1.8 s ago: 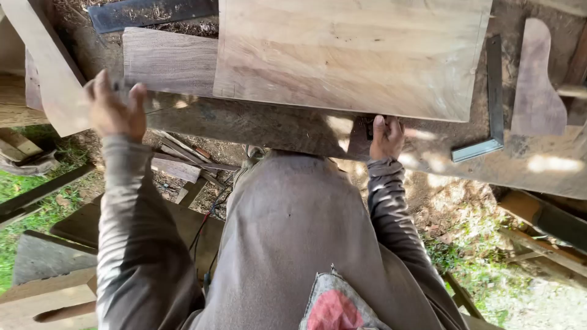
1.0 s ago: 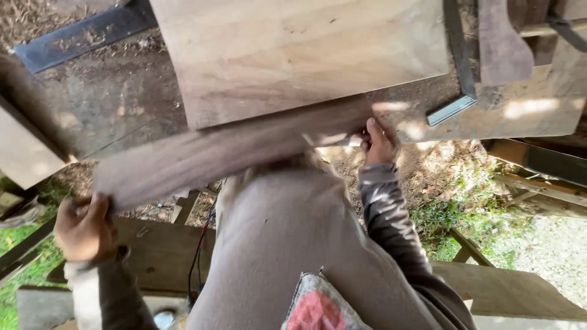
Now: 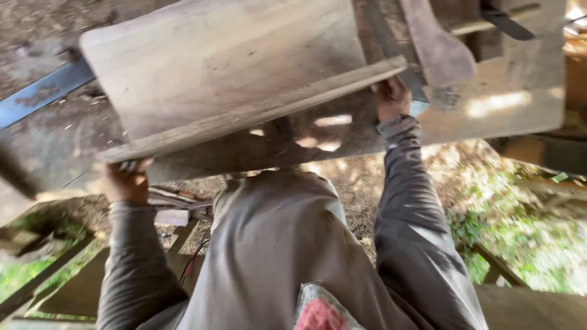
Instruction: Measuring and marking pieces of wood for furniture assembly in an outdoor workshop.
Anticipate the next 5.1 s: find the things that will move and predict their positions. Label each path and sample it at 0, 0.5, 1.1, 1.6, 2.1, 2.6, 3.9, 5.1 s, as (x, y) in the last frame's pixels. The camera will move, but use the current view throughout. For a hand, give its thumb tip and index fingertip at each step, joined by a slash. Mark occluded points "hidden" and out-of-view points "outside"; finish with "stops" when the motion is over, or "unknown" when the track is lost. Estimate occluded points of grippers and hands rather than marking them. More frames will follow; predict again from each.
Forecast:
long dark wooden plank: (257, 112) (277, 104) (258, 104) (251, 105) (249, 108) (242, 115) (242, 130) (247, 157)
slim marking pen: (127, 167) (126, 172) (126, 178) (121, 170) (125, 169) (129, 169) (106, 194) (117, 200)
left hand: (155, 159)/(132, 150) (155, 162)/(143, 149) (135, 174)/(126, 163) (135, 164)/(122, 158) (127, 167)/(126, 163) (127, 166)/(128, 156) (126, 185)/(115, 177) (134, 186)/(92, 180)
right hand: (375, 84)/(377, 73) (378, 82)/(390, 62) (367, 63)/(363, 59) (340, 82)/(345, 69) (343, 85)/(345, 76) (350, 93)/(356, 85) (350, 138)/(355, 130) (349, 146)/(354, 129)

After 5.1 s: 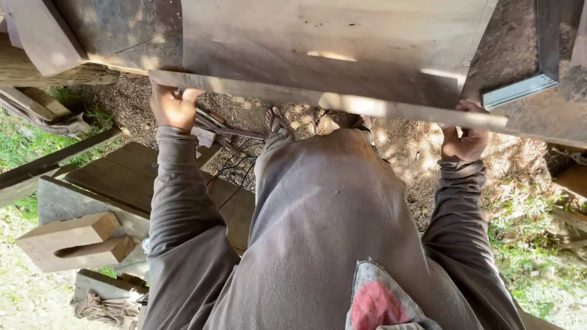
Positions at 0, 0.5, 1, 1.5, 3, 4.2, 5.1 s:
long dark wooden plank: (326, 97) (325, 94) (322, 93) (324, 100) (208, 102) (217, 101) (223, 103)
slim marking pen: (178, 93) (178, 91) (177, 88) (186, 98) (280, 140) (282, 138) (280, 144)
left hand: (200, 84)/(158, 61) (209, 87)/(182, 68) (204, 81)/(180, 64) (205, 91)/(185, 78) (282, 132)/(282, 126) (288, 126)/(287, 122) (285, 128)/(284, 127)
right hand: (445, 127)/(461, 110) (439, 115)/(456, 103) (440, 112)/(454, 104) (440, 118)/(452, 108) (334, 123)/(330, 94) stops

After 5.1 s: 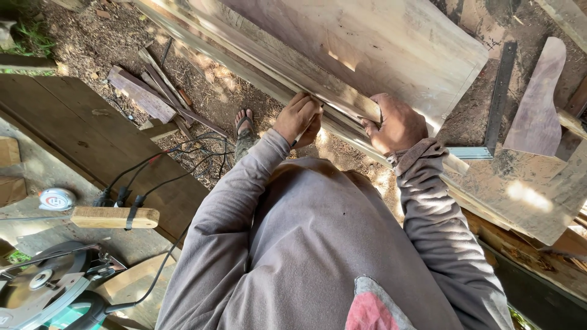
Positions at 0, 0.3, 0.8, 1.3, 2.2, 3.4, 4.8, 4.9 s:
long dark wooden plank: (289, 62) (299, 65) (326, 91) (329, 89) (362, 13) (378, 19) stops
small metal try square: (492, 136) (492, 136) (492, 136) (492, 136) (463, 159) (429, 244) (417, 144) (416, 143)
slim marking pen: (307, 124) (310, 142) (315, 170) (379, 153) outside (395, 166) (379, 128) (380, 127)
left hand: (316, 112)/(319, 109) (292, 143)/(297, 137) (330, 156)/(334, 156) (388, 168)/(392, 147) (389, 2)/outside (392, 190)/(411, 166) (390, 134)/(398, 128) (391, 135)/(398, 128)
right hand: (364, 124)/(373, 100) (384, 130)/(418, 96) (439, 174)/(452, 167) (428, 169)/(445, 160) (445, 171)/(457, 174) (395, 239)/(395, 234) (412, 140)/(413, 154) (411, 139)/(414, 154)

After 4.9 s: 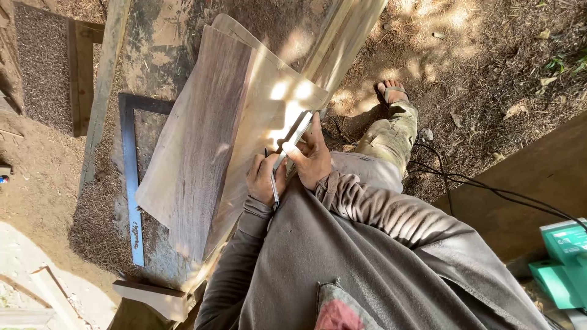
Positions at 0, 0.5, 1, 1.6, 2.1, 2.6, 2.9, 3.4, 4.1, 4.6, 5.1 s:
wide pale wooden panel: (230, 142) (230, 142) (230, 142) (230, 142) (230, 142) (230, 142) (243, 185) (271, 212) stops
small metal try square: (295, 133) (296, 132) (305, 133) (316, 138) (339, 118) (471, 108) (183, 215) outside outside outside outside
slim marking pen: (272, 182) (261, 182) hidden hidden hidden hidden hidden hidden outside (289, 322) outside
left hand: (285, 161)/(277, 156) (275, 162)/(267, 150) (356, 93)/(347, 89) (360, 88)/(363, 83) (335, 80)/(329, 76) (223, 206)/(199, 194) (233, 227)/(209, 222) outside outside/(294, 329) (281, 324)/(280, 316) outside
right hand: (287, 145)/(319, 112) (290, 141)/(317, 113) (295, 135)/(310, 106) (318, 126)/(330, 107) (321, 126)/(330, 122) (453, 113)/(465, 101) (242, 218)/(244, 196) (284, 324)/(280, 321) (284, 316)/(284, 315) (284, 312)/(283, 311) (281, 310)/(279, 309)

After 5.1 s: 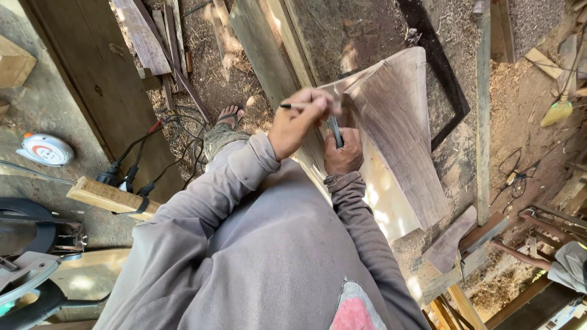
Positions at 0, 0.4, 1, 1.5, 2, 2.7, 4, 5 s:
long dark wooden plank: (399, 145) (399, 145) (415, 132) (441, 142) (443, 158) (443, 158) (443, 158) (450, 125)
small metal try square: (334, 126) (346, 115) outside outside outside (498, 171) (395, 170) (415, 104)
slim marking pen: (298, 106) (294, 110) outside (373, 36) (376, 75) (383, 160) (336, 154) hidden
left hand: (319, 102)/(328, 103) (310, 133)/(309, 110) outside (384, 47)/(377, 27) outside (391, 170)/(393, 161) (350, 166)/(338, 171) (342, 120)/(335, 131)
right hand: (329, 133)/(336, 137) (368, 132)/(368, 129) (451, 210)/(462, 215) (449, 200)/(454, 205) (413, 231)/(420, 238) (449, 184)/(481, 181) (357, 198)/(355, 195) (411, 197)/(417, 198)

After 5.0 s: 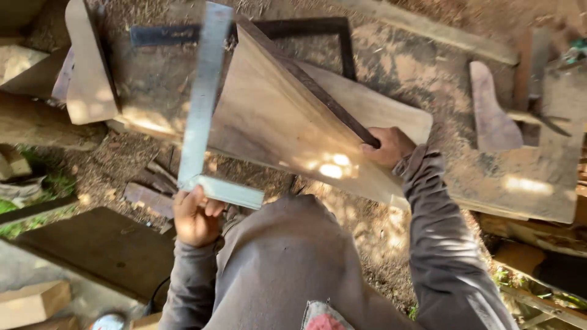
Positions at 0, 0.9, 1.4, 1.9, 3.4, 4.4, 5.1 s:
long dark wooden plank: (312, 87) (288, 111) (293, 125) (305, 130) (318, 114) (311, 85) (314, 83)
small metal try square: (194, 151) (239, 135) (207, 154) (224, 155) (359, 137) (353, 119) (362, 124)
slim marking pen: hidden (217, 177) hidden hidden (320, 175) (316, 174) (324, 176)
left hand: (197, 188)/(203, 196) (247, 170)/(247, 182) (206, 187)/(209, 197) (200, 183)/(207, 171) (327, 179)/(322, 183) (327, 176)/(324, 178) (335, 177)/(331, 179)
right hand: (364, 149)/(374, 143) (314, 174)/(334, 139) (355, 178)/(351, 155) (360, 167)/(365, 141) (359, 169)/(367, 131) (356, 155)/(358, 124) (364, 164)/(369, 133)

